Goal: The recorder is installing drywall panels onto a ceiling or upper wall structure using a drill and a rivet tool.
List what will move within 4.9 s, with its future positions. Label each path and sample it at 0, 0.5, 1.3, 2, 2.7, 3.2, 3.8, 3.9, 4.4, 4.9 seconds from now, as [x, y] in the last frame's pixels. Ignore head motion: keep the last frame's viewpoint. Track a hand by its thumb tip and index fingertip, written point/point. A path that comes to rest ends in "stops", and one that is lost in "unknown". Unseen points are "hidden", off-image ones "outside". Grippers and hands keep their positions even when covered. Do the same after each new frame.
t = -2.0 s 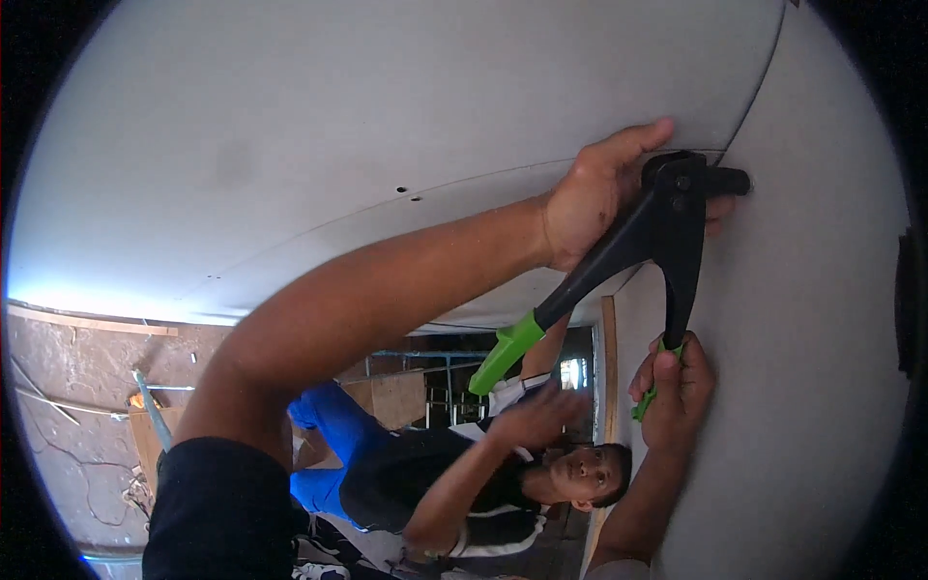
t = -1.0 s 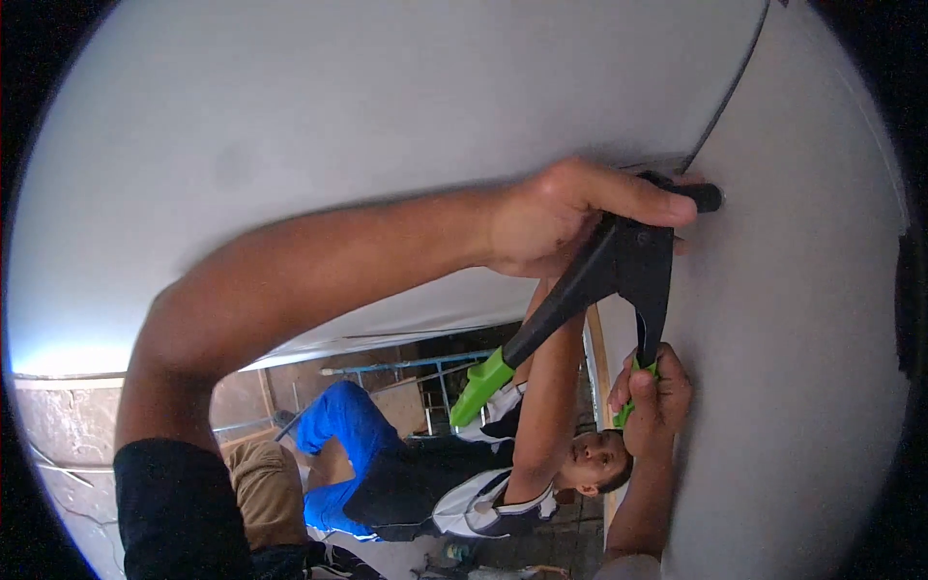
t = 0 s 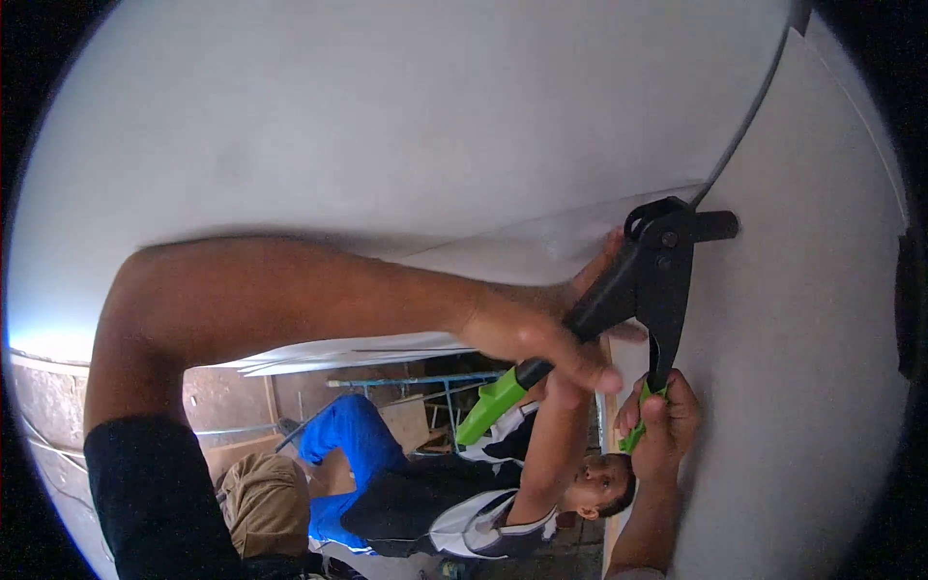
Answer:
black hand rivet tool with green grips: [641, 297] [637, 296] [630, 302] [631, 298] [630, 306] [640, 306] [651, 349] [659, 364] [666, 433] [664, 415]
left hand: [572, 361]/[608, 350] [656, 307]/[639, 287] [649, 296]/[578, 347] [647, 301]/[630, 275] [505, 436]/[530, 402] [549, 386]/[556, 438] [591, 423]/[615, 400] [607, 441]/[629, 407] [631, 525]/[651, 476] [619, 503]/[653, 460]
right hand: [655, 395]/[635, 385] [645, 397]/[637, 398] [641, 394]/[630, 390] [646, 391]/[652, 383] [642, 384]/[646, 382] [662, 429]/[642, 413] [668, 452]/[651, 431] [670, 461]/[655, 437] [662, 520]/[657, 479] [628, 518]/[653, 468]

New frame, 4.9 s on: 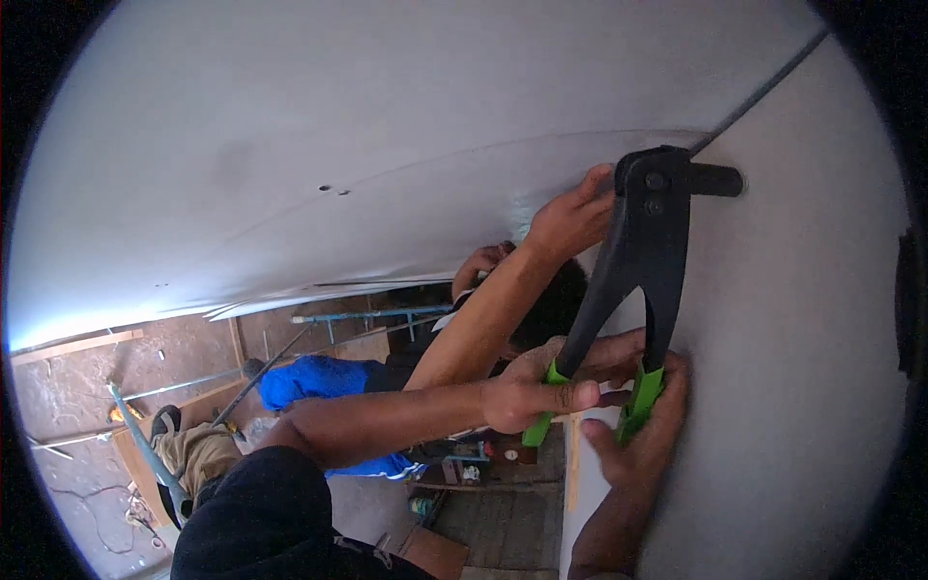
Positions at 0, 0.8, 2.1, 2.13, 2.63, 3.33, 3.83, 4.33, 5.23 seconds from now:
black hand rivet tool with green grips: [644, 264] [624, 182] [645, 183] [644, 183] [632, 150] [626, 152] [626, 158] [617, 148] [619, 130]
left hand: [586, 393]/[635, 343] [566, 311]/[640, 248] [709, 243]/[698, 266] [712, 238]/[697, 267] [564, 244]/[602, 258] [633, 218]/[692, 203] [684, 215]/[681, 217] [583, 144]/[586, 224] [613, 234]/[683, 187]
right hand: [603, 423]/[635, 357] [535, 329]/[679, 291] [614, 351]/[682, 337] [615, 345]/[685, 333] [685, 323]/[684, 327] [537, 350]/[705, 293] [586, 315]/[670, 289] [636, 284]/[653, 299] [539, 305]/[695, 234]

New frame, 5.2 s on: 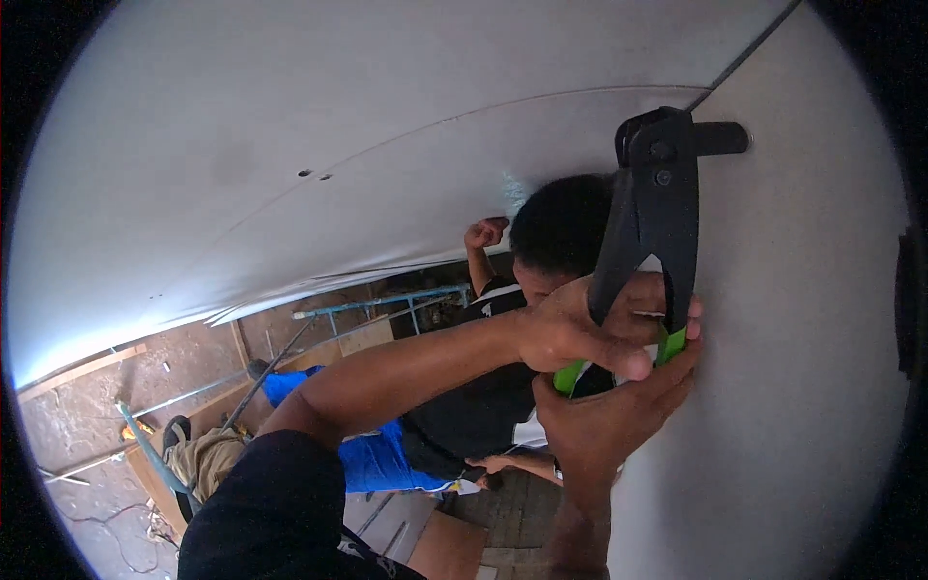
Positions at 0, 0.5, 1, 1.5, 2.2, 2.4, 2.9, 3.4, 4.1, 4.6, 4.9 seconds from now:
black hand rivet tool with green grips: [652, 236] [657, 240] [647, 215] [383, 394] [295, 402] [298, 399] [266, 441] [327, 458] [337, 512] [395, 522] [262, 494]
left hand: [641, 375]/[696, 298] [669, 373]/[695, 306] [701, 300]/[680, 311] [378, 455]/[415, 428] [325, 414]/[314, 418] [278, 380]/[263, 381] [165, 464]/[146, 449] [163, 466]/[150, 453] [167, 453]/[153, 439] [167, 455]/[153, 443] [168, 461]/[153, 451]
right hand: [564, 366]/[696, 331] [584, 375]/[689, 356] [600, 367]/[661, 355] [444, 467]/[454, 451] [342, 456]/[346, 469] [345, 444]/[351, 460] [311, 485]/[310, 487] unknown

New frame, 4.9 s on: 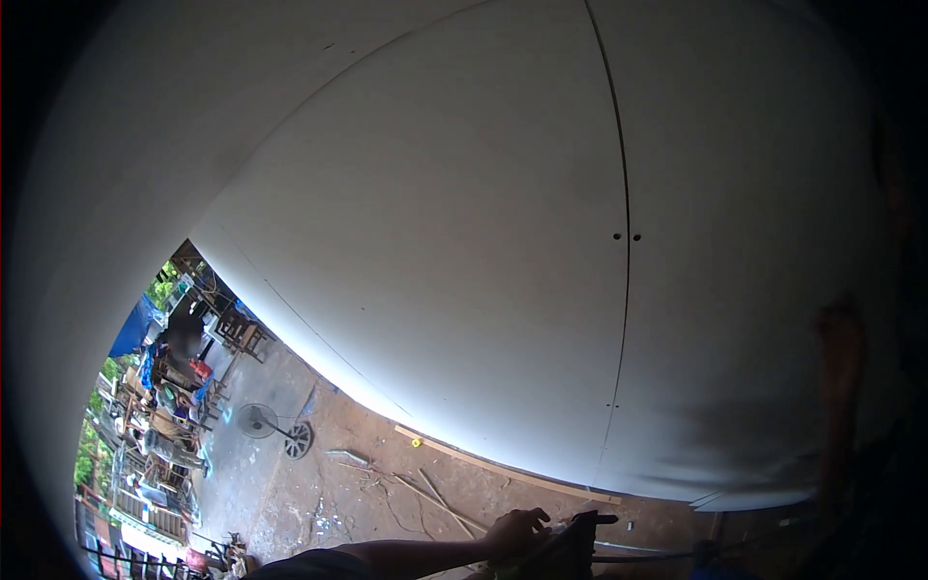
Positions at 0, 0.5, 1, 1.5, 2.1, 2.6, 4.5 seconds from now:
black hand rivet tool with green grips: [568, 551] [609, 520] [630, 526] [584, 532] [642, 503] [593, 521] [633, 548]
left hand: [548, 530]/[545, 519] [528, 490]/[536, 494] [542, 548]/[553, 530] [576, 576]/[579, 517] [579, 558]/[596, 505] [519, 515]/[509, 511] [619, 545]/[623, 546]
right hand: [787, 330]/[761, 305] outside outside outside outside outside outside

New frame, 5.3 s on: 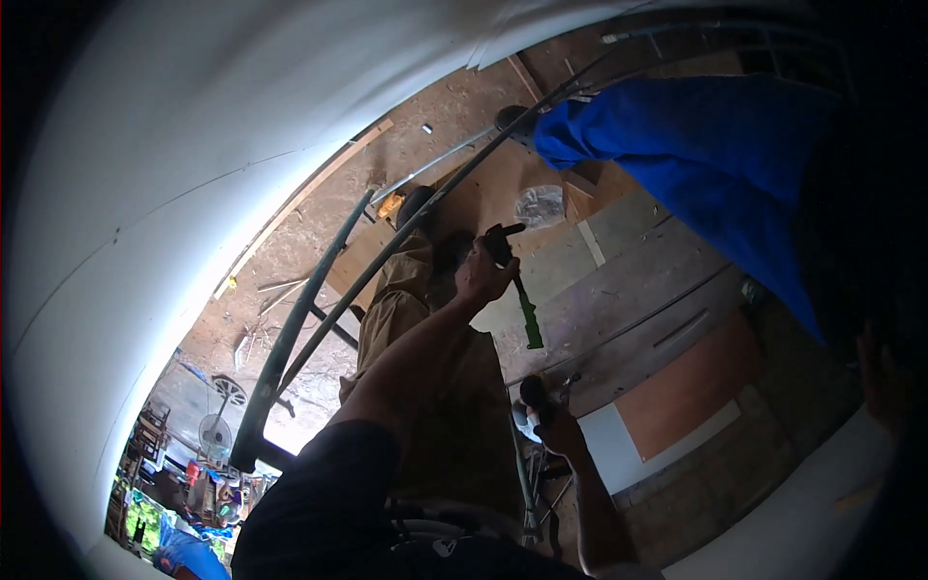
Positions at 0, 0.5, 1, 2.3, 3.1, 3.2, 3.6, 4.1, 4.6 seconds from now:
black hand rivet tool with green grips: [502, 268] [479, 204] [479, 204] hidden hidden hidden hidden hidden hidden
yellow and black cordless drill: [536, 400] [535, 366] [578, 377] hidden hidden hidden hidden hidden hidden
left hand: [512, 262]/[475, 240] [428, 277]/[414, 240] [356, 286]/[340, 269] unknown
right hand: [528, 424]/[535, 406] [524, 401]/[530, 378] [593, 372]/[570, 358] unknown

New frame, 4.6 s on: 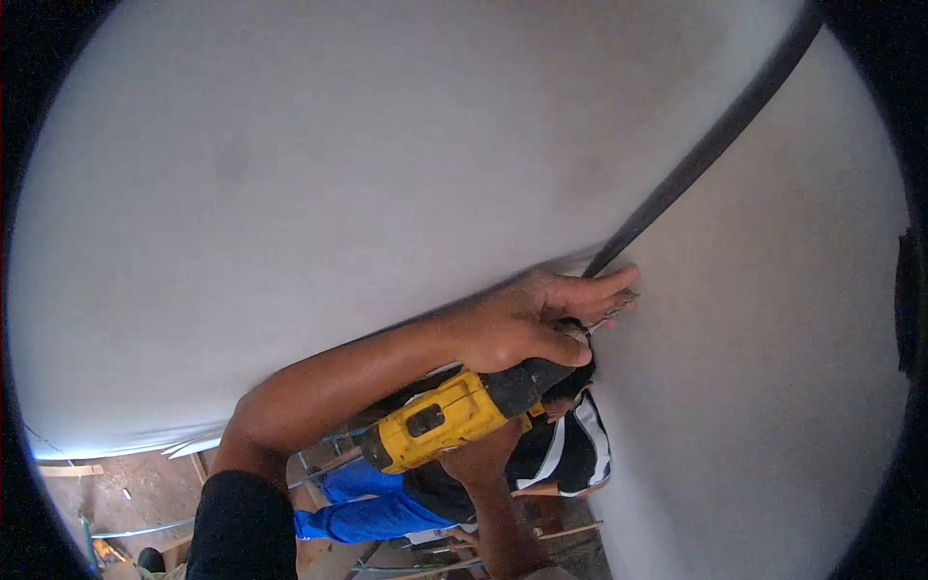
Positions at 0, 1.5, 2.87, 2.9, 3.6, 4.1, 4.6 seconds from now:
yellow and black cordless drill: [478, 402] [477, 385] [475, 352] [474, 350] [480, 345] [477, 341] [469, 319]
left hand: [590, 366]/[627, 272] [592, 343]/[648, 230] [451, 421]/[451, 336] [449, 420]/[450, 335] [444, 417]/[445, 327] [443, 416]/[450, 321] [406, 394]/[396, 302]
right hand: [408, 432]/[461, 381] [413, 420]/[470, 370] [428, 394]/[497, 370] [430, 393]/[496, 372] [438, 392]/[478, 380] [424, 384]/[476, 372] [400, 363]/[463, 348]

